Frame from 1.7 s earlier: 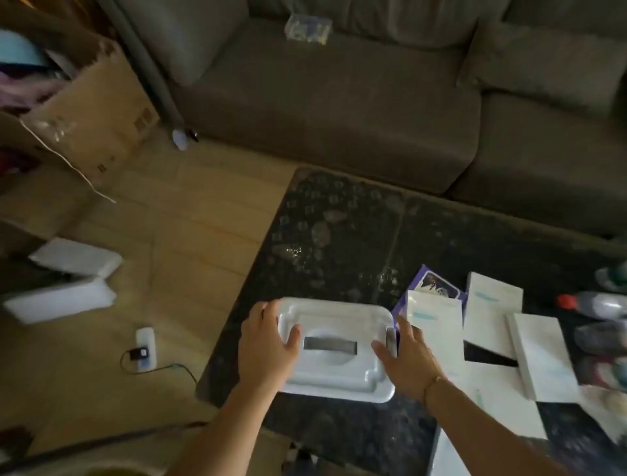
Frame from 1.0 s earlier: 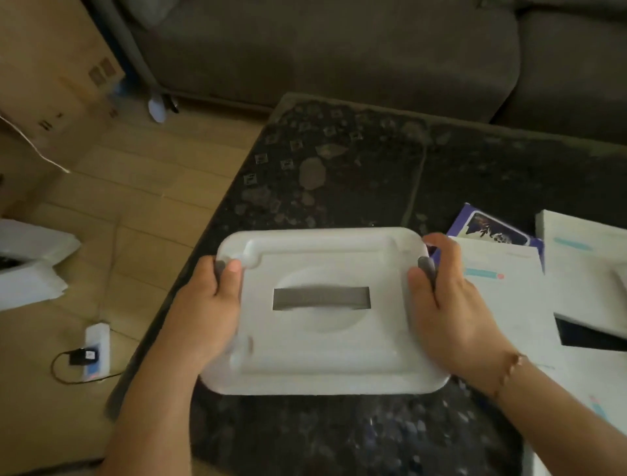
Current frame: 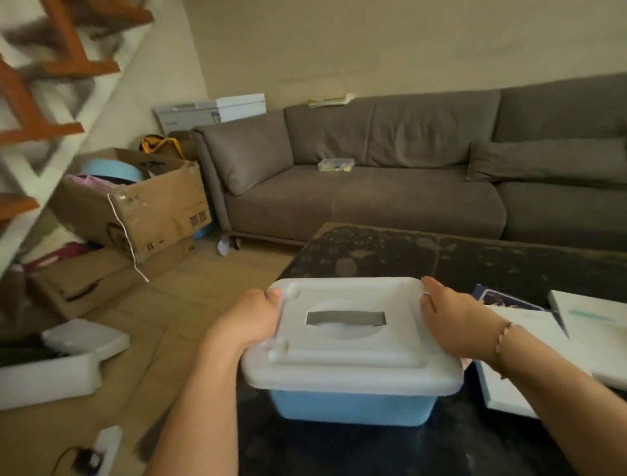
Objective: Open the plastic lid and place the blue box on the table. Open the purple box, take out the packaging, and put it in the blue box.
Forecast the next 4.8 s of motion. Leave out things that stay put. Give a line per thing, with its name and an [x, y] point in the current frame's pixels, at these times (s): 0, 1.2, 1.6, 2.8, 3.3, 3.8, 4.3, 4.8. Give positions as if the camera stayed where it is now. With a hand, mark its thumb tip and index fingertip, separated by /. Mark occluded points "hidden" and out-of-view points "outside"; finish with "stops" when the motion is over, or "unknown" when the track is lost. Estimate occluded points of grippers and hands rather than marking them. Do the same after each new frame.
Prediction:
white plastic lid with grey handle: [350, 329] [348, 376] [352, 388] [351, 303] [350, 287] stops
blue plastic box: [351, 404] [351, 404] [351, 404] [351, 404] [351, 404] [332, 362] [317, 357] [317, 357]
purple cardboard box: [505, 300] [505, 300] [505, 300] [505, 300] [505, 300] [505, 300] [505, 300] [500, 322]
flat white box with teal label: [524, 358] [524, 358] [524, 358] [524, 358] [524, 358] [524, 358] [524, 350] [623, 340]
left hand: [274, 282]/[269, 300] [250, 335]/[251, 331] [255, 337]/[253, 360] [287, 310]/[291, 301] unknown
right hand: [419, 293]/[416, 278] [484, 368]/[466, 384] [464, 365]/[484, 374] [420, 328]/[411, 314] [515, 376]/[517, 331] [424, 393]/[440, 330] [540, 420]/[522, 346] outside/[625, 340]

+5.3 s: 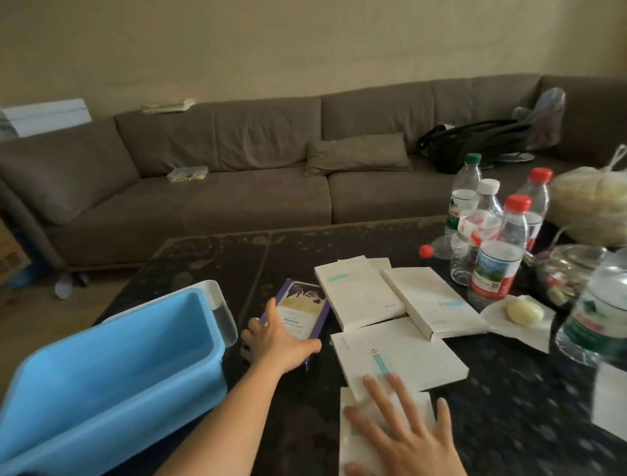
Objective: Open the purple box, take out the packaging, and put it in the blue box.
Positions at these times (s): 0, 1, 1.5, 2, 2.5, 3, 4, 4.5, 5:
purple cardboard box: [299, 314] [283, 441] [300, 424] [318, 406] [326, 418] [331, 424] [300, 415] [304, 373] [299, 374]
flat white box with teal label: [382, 432] [452, 441] stops
left hand: [320, 343]/[269, 298] outside/[278, 403] unknown
right hand: outside/[339, 445] [305, 431]/[325, 371] unknown

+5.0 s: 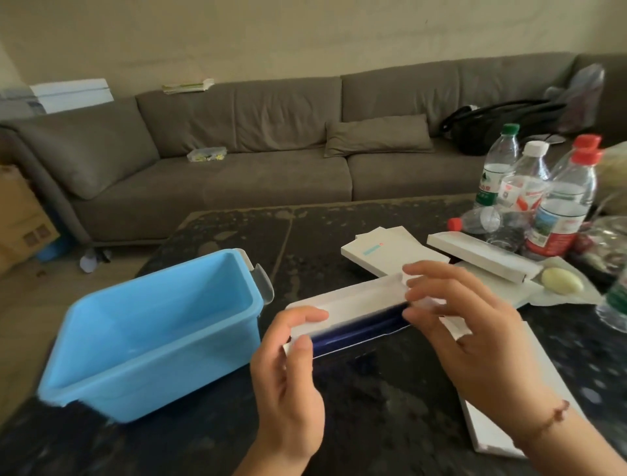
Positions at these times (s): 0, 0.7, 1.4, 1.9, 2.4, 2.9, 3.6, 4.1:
blue plastic box: [155, 334] [155, 334] [155, 334] [155, 334] [155, 334] [155, 334] [183, 339] [177, 340]
purple cardboard box: [348, 316] [353, 334] [374, 314] [365, 331] [320, 354] stops
purple and silver sachet: hidden hidden hidden hidden [338, 464] [248, 308] [179, 339] [176, 351]
left hand: [303, 331]/[331, 319] [313, 352]/[332, 323] [330, 326]/[351, 292] [339, 365]/[344, 319] [338, 421]/[349, 389] [176, 285]/[173, 282] [53, 359]/[50, 316] [52, 358]/[54, 316]
right hand: [406, 300]/[403, 301] [371, 350]/[368, 357] [372, 319]/[336, 306] [369, 371]/[365, 374] [370, 385]/[353, 368] [302, 331]/[302, 312] [189, 308]/[189, 303] [202, 333]/[220, 328]

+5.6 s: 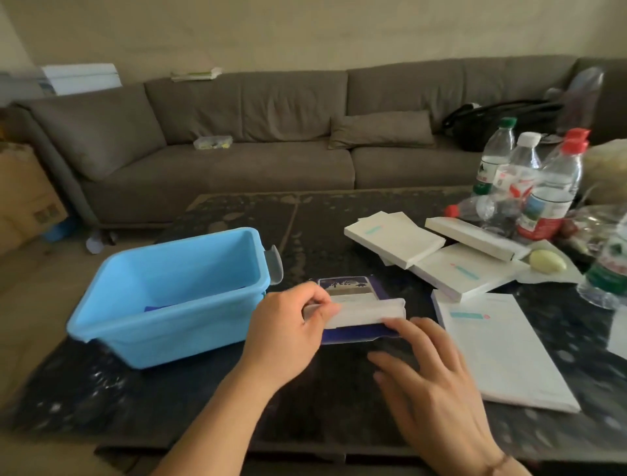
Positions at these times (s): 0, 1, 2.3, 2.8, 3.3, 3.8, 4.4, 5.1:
purple cardboard box: [353, 309] [355, 306] [328, 320] [328, 320] [328, 320] [328, 320] [328, 320] [352, 321]
purple and silver sachet: hidden [356, 327] [290, 307] [181, 259] [178, 282] [187, 305] [194, 299] [194, 299]
left hand: [339, 303]/[336, 307] [333, 296]/[331, 298] [266, 274]/[291, 272] [105, 243]/[126, 249] outside outside [71, 274]/[94, 286] [346, 352]/[346, 346]
right hand: [381, 374]/[372, 360] [372, 332]/[369, 326] [310, 211]/[313, 193] [240, 260]/[240, 252] [201, 262]/[195, 260] [211, 294]/[228, 279] [186, 259]/[172, 241] [344, 376]/[362, 396]

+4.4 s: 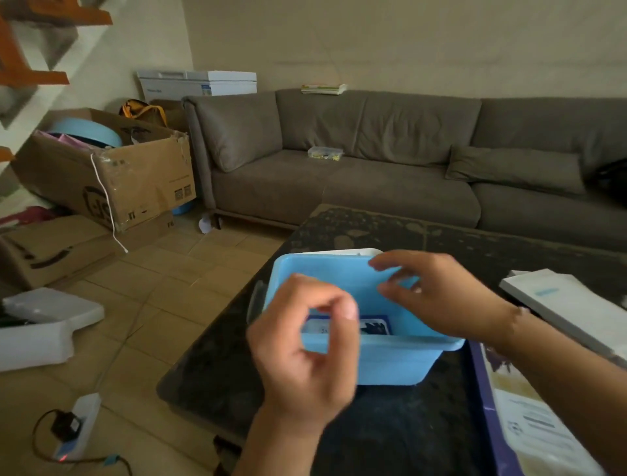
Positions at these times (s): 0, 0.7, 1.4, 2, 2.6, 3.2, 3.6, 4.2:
purple cardboard box: [529, 417] [561, 417] [567, 402] [528, 407] stops
purple and silver sachet: hidden hidden outside outside [423, 236] [341, 314] [332, 326] [360, 328]
left hand: [350, 296]/[353, 311] [583, 469]/[576, 458] [622, 432]/[584, 420] outside [297, 263]/[299, 261] [266, 292]/[273, 274] [266, 291]/[274, 274] [327, 270]/[325, 265]
right hand: [378, 286]/[364, 262] outside outside outside [456, 251]/[456, 245] [361, 317]/[358, 308] [377, 336]/[357, 333] [405, 273]/[389, 257]

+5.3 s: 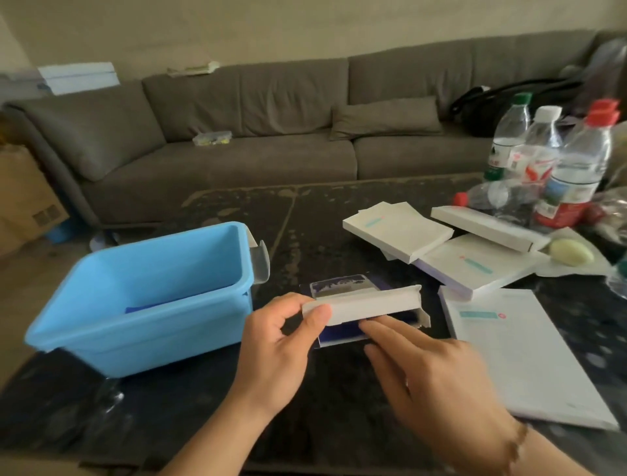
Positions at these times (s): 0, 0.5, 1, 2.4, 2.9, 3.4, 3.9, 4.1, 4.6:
purple cardboard box: [358, 306] [355, 304] [346, 325] stops
purple and silver sachet: [355, 331] [371, 358] [412, 342] [210, 216] [194, 279] [185, 304] [178, 307] stops
left hand: [326, 308]/[336, 304] [333, 308]/[337, 309] [318, 449]/[361, 416] [102, 262]/[130, 241] outside outside outside [173, 342]/[187, 354] [363, 428]/[364, 411]
right hand: [365, 345]/[352, 331] [414, 350]/[380, 370] [472, 278]/[453, 257] [193, 181]/[203, 177] [183, 252]/[194, 252] [176, 291]/[192, 290] [166, 296]/[196, 288] [173, 238]/[189, 195] [453, 283]/[454, 278]

